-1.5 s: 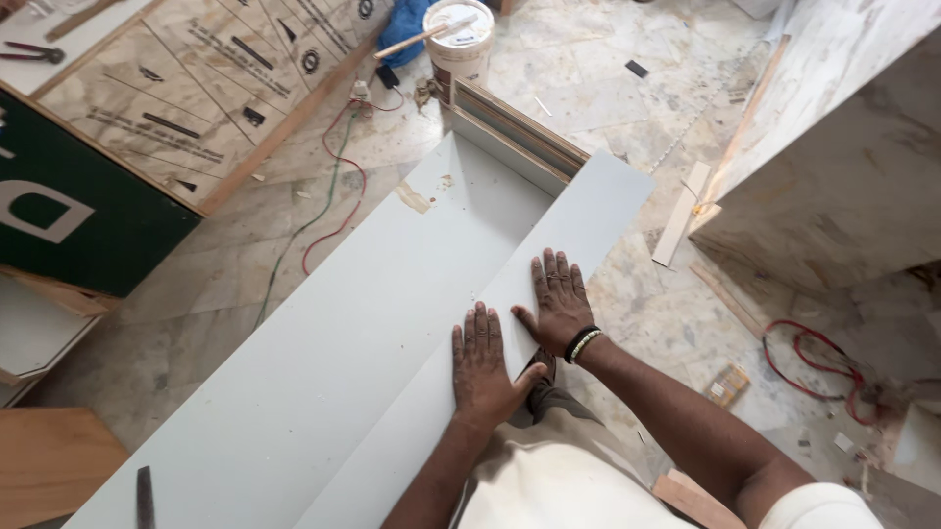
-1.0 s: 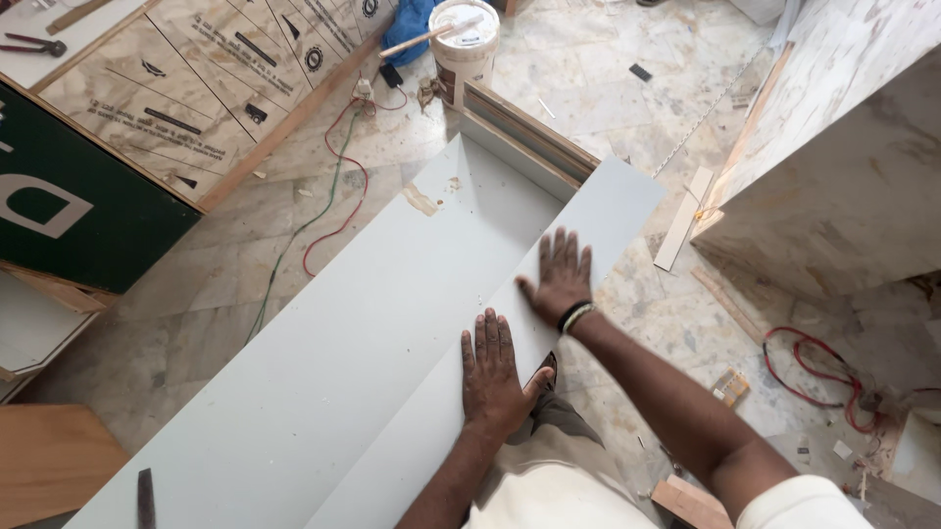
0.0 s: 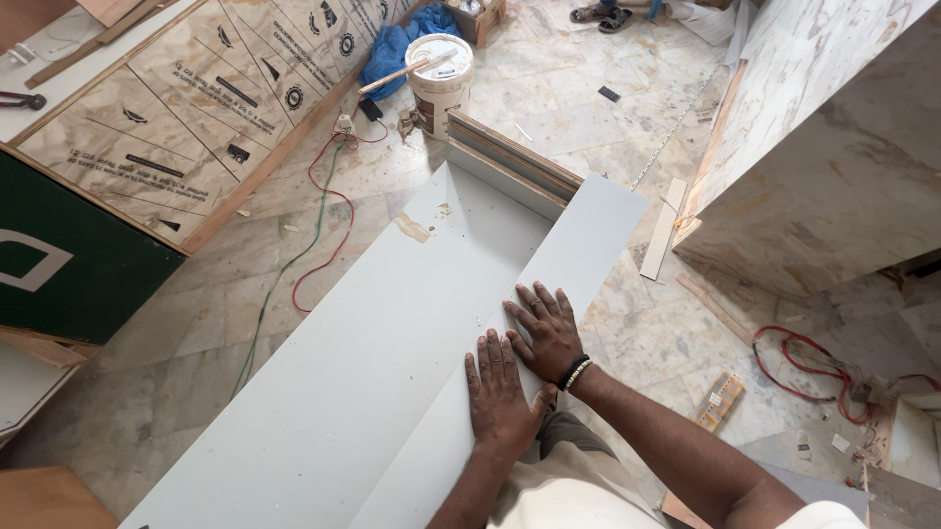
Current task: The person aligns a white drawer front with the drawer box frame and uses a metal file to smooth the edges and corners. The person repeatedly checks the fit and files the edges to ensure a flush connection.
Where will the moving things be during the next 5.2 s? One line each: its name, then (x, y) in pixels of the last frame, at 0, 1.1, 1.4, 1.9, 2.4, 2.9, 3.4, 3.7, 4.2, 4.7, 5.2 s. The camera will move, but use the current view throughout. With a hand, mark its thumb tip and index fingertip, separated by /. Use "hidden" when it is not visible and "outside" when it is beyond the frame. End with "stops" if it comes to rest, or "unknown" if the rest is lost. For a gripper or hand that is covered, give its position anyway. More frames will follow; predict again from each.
long white drawer front panel: (459, 433) (446, 452) (457, 452) (430, 470) (430, 463) (433, 464) (441, 465) (440, 468) (439, 464) stops
left hand: (555, 386)/(502, 338) (588, 323)/(530, 253) (557, 336)/(512, 288) (538, 334)/(505, 287) (531, 354)/(500, 301) (526, 359)/(491, 311) (535, 353)/(502, 305) (538, 343)/(506, 296) (527, 350)/(497, 310) (526, 359)/(492, 312) (543, 340)/(498, 297)
right hand: (508, 334)/(508, 301) (552, 271)/(557, 237) stops

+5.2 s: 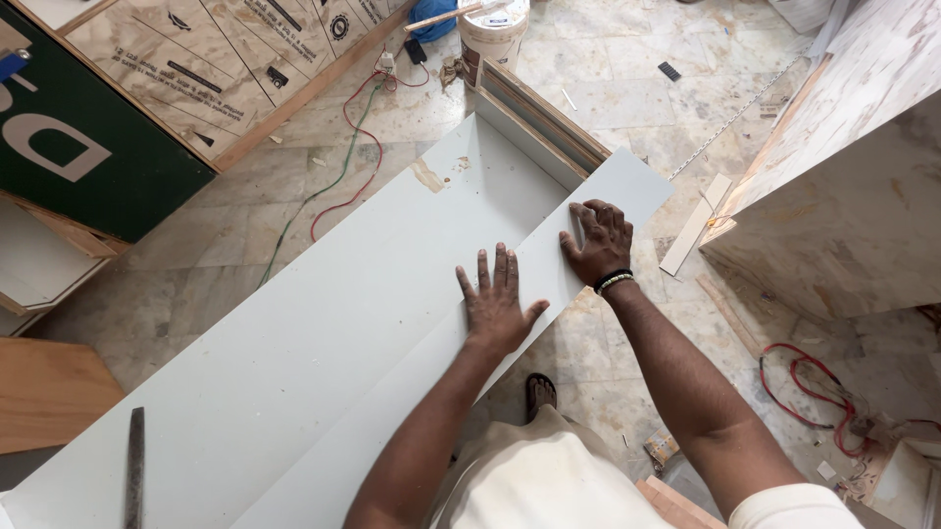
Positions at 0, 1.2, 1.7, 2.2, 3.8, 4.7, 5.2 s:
long white drawer front panel: (426, 394) (431, 376) (453, 368) (475, 348) (438, 397) (397, 392) (371, 472)
left hand: (545, 301)/(508, 253) (513, 298)/(509, 256) (579, 272)/(536, 223) (525, 378)/(463, 329) (356, 498)/(282, 522) (534, 315)/(479, 266) (317, 481)/(234, 468)
right hand: (565, 236)/(574, 206) (562, 233)/(573, 204) (572, 233)/(583, 203) (589, 197)/(600, 184) (601, 198)/(595, 192) (521, 237)/(537, 204) unknown

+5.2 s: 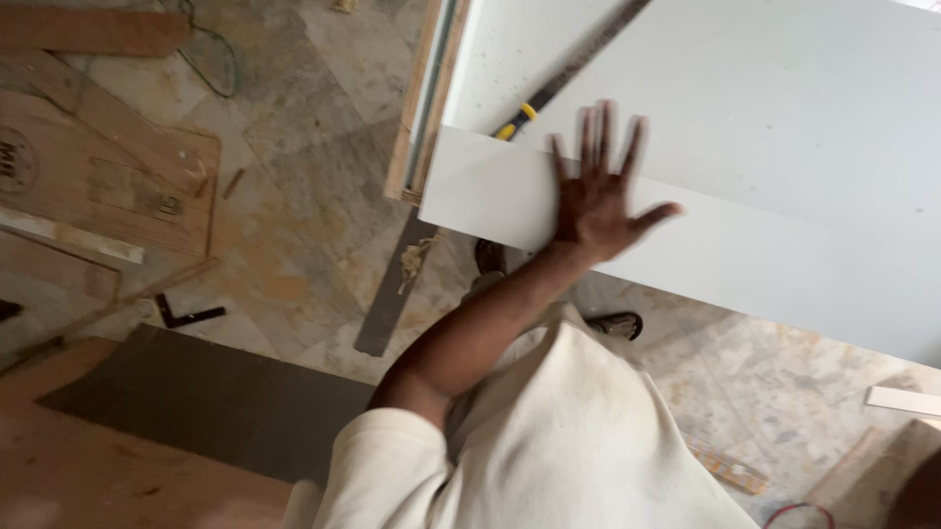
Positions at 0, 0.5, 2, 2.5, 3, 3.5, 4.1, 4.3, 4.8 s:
long white drawer front panel: (743, 264) (753, 284) (815, 292) (902, 305) (895, 324) (841, 295) (784, 282) (786, 280) (796, 295)
left hand: (676, 213)/(636, 120) (498, 215)/(465, 122) outside/(890, 266) outside/(895, 273) (870, 272)/(821, 274) outside/(913, 243) (851, 329)/(885, 249) (786, 329)/(810, 246) (932, 400)/outside

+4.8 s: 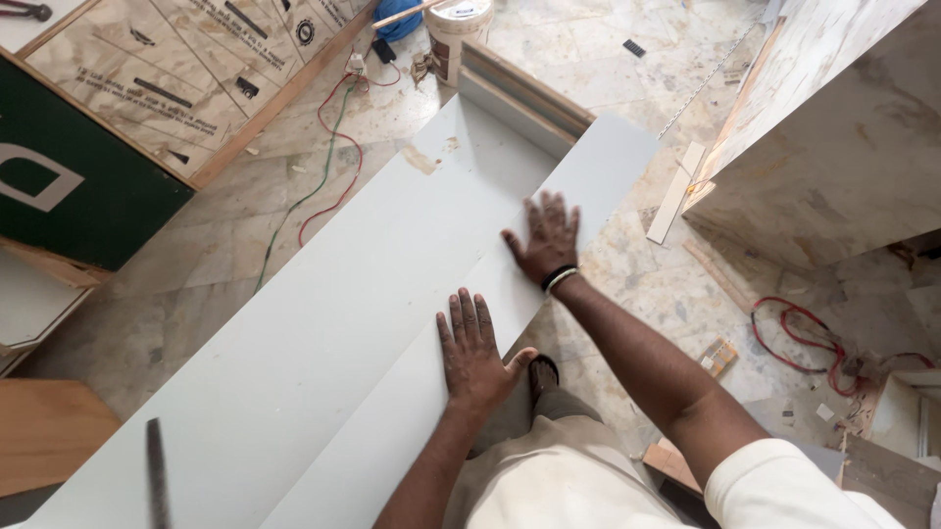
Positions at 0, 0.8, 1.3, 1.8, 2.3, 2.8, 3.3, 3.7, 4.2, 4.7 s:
long white drawer front panel: (434, 382) (467, 321) (443, 348) (443, 365) (407, 389) (414, 391) (416, 383) (409, 390) (398, 396) (401, 393)
left hand: (535, 348)/(473, 294) (567, 254)/(503, 213) (594, 245)/(538, 194) (401, 493)/(332, 444) (362, 521)/(275, 518) (441, 365)/(379, 342) stops
right hand: (505, 231)/(531, 196) (571, 159)/(605, 119) (542, 192)/(561, 151) (558, 197)/(590, 171) (509, 237)/(510, 221) (502, 243)/(496, 245) (497, 237)/(493, 241) (498, 240)/(493, 243) stops

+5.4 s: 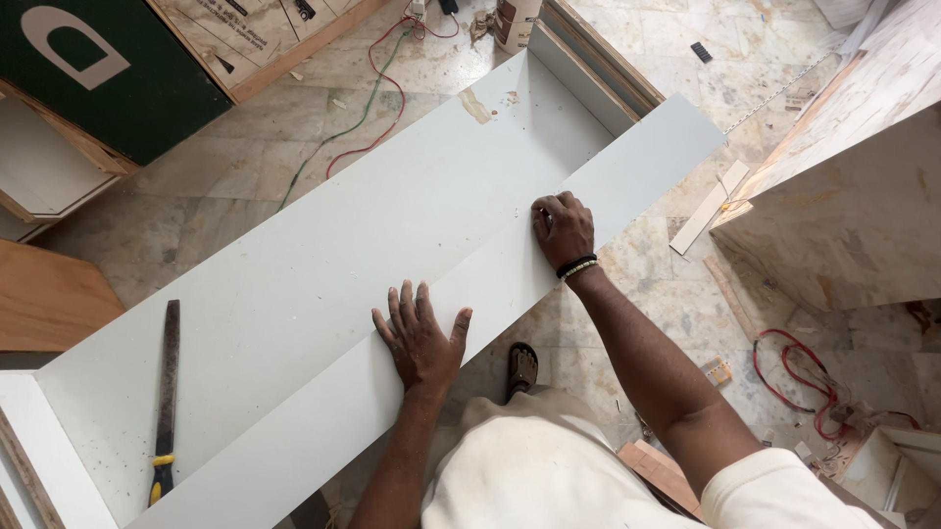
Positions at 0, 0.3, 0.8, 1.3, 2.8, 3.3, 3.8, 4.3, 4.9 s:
left hand: (469, 310)/(419, 286) (470, 311)/(419, 286) (470, 310)/(419, 287) (470, 312)/(420, 287) (468, 310)/(419, 287) (465, 315)/(417, 288) (440, 383)/(378, 330) (238, 507)/(163, 484) (299, 463)/(217, 434)
right hand: (539, 214)/(537, 207) (540, 213)/(549, 195) (531, 210)/(568, 178) (536, 223)/(555, 194) (535, 238)/(531, 241) (498, 264)/(498, 259) (490, 244)/(492, 241) (508, 237)/(508, 237) (500, 241)/(509, 239)

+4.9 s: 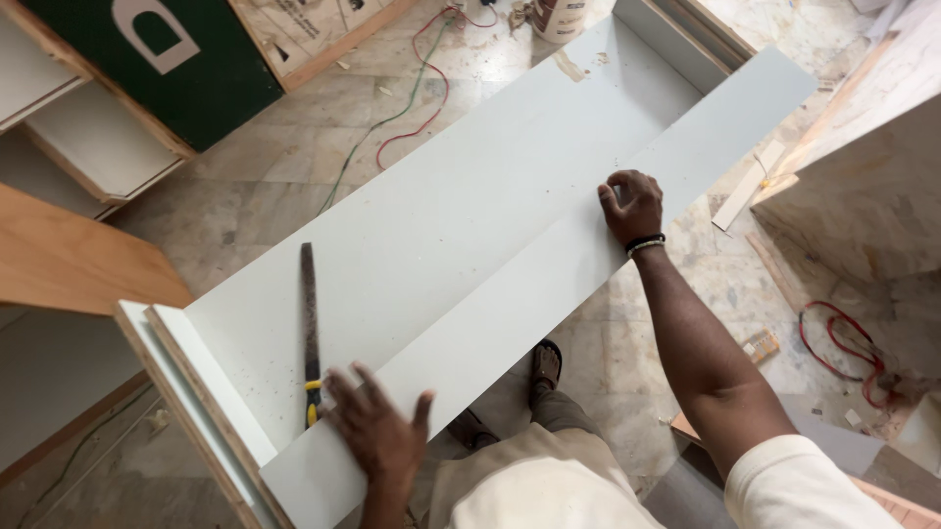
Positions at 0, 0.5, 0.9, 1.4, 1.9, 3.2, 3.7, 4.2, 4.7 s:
long white drawer front panel: (551, 276) (553, 274) (561, 278) (569, 261) (589, 238) (660, 203) (656, 205) (650, 207) (649, 209)
left hand: (428, 391)/(351, 364) (597, 306)/(547, 244) (643, 247)/(586, 196) (634, 234)/(584, 195) (639, 222)/(585, 177) (750, 79)/(747, 74) (747, 82)/(742, 77) stops
right hand: (603, 185)/(611, 184) (625, 188)/(616, 190) (670, 189)/(632, 190) (649, 159)/(682, 117) (740, 86)/(766, 64) (778, 78)/(782, 69) (770, 83)/(779, 70) stops

